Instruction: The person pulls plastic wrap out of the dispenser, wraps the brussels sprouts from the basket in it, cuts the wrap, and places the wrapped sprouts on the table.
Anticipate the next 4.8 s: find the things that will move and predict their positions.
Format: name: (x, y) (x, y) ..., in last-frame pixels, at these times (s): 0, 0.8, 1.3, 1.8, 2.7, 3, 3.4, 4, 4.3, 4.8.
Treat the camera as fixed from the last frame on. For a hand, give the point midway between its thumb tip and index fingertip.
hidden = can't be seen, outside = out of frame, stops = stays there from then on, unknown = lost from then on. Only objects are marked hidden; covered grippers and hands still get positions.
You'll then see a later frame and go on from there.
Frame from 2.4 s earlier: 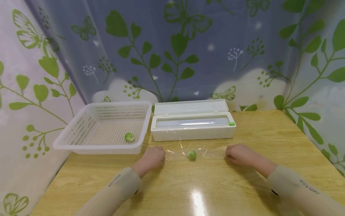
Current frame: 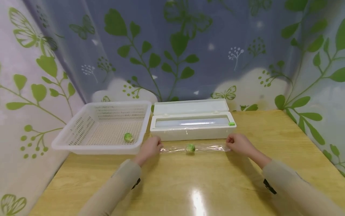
clear plastic wrap sheet: (194, 148) (194, 148) (194, 147) (187, 151) stops
left hand: (163, 145) (162, 147) (162, 151) (171, 143) (206, 131) (215, 123) (225, 123) (230, 124) stops
right hand: (224, 143) (222, 143) (223, 142) (229, 126) (225, 121) stops

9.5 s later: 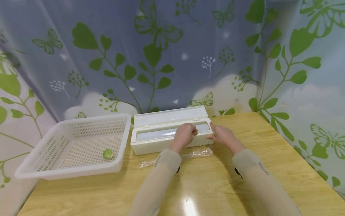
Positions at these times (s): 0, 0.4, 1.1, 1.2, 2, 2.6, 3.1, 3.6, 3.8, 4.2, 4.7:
green slide cutter: hidden hidden (185, 134) (184, 133) (179, 135) (177, 134) (175, 136) (173, 135) (171, 136) (164, 137) (156, 137)
left hand: (195, 132) (194, 133) (186, 134) (185, 134) (180, 135) (179, 135) (177, 135) (174, 135) (173, 136) (166, 137) (158, 137)

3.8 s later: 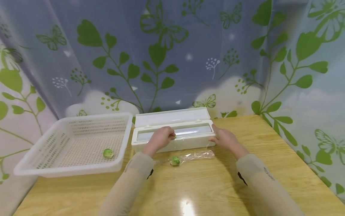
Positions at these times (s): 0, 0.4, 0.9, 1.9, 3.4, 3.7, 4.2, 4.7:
green slide cutter: (173, 137) (166, 138) (157, 138) (154, 138) hidden hidden (140, 139) (137, 140)
left hand: (175, 136) (168, 137) (160, 138) (155, 138) (142, 138) (141, 139) (142, 140) (138, 141)

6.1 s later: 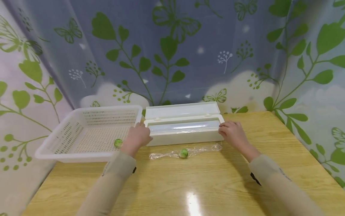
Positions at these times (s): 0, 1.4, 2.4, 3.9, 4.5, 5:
brussels sprout: (184, 154) (182, 153) (183, 154) (192, 166) (188, 168) (189, 164)
clear plastic wrap sheet: (187, 152) (187, 151) (186, 154) (192, 163) (188, 169) (188, 166)
left hand: (151, 136) (161, 153) (155, 159) (187, 203) (182, 185) (185, 170)
right hand: (216, 131) (216, 144) (215, 147) (197, 128) (195, 137) (193, 165)

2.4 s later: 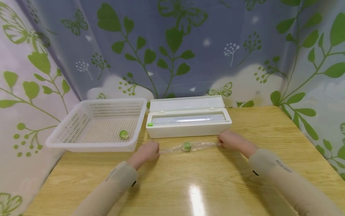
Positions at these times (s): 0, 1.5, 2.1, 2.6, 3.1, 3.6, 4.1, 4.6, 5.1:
brussels sprout: (187, 147) (195, 159) (191, 160) (192, 157) (190, 159) (189, 158) (192, 158) (192, 159) (189, 153)
clear plastic wrap sheet: (189, 147) (196, 156) (191, 162) (191, 159) (190, 156) (190, 155) (193, 157) (192, 157) (189, 154)
left hand: (159, 151) (189, 194) (185, 177) (188, 163) (187, 156) (188, 155) (190, 155) (190, 152) (188, 148)
right hand: (219, 142) (201, 122) (198, 131) (196, 158) (191, 159) (188, 155) (194, 152) (193, 153) (189, 149)

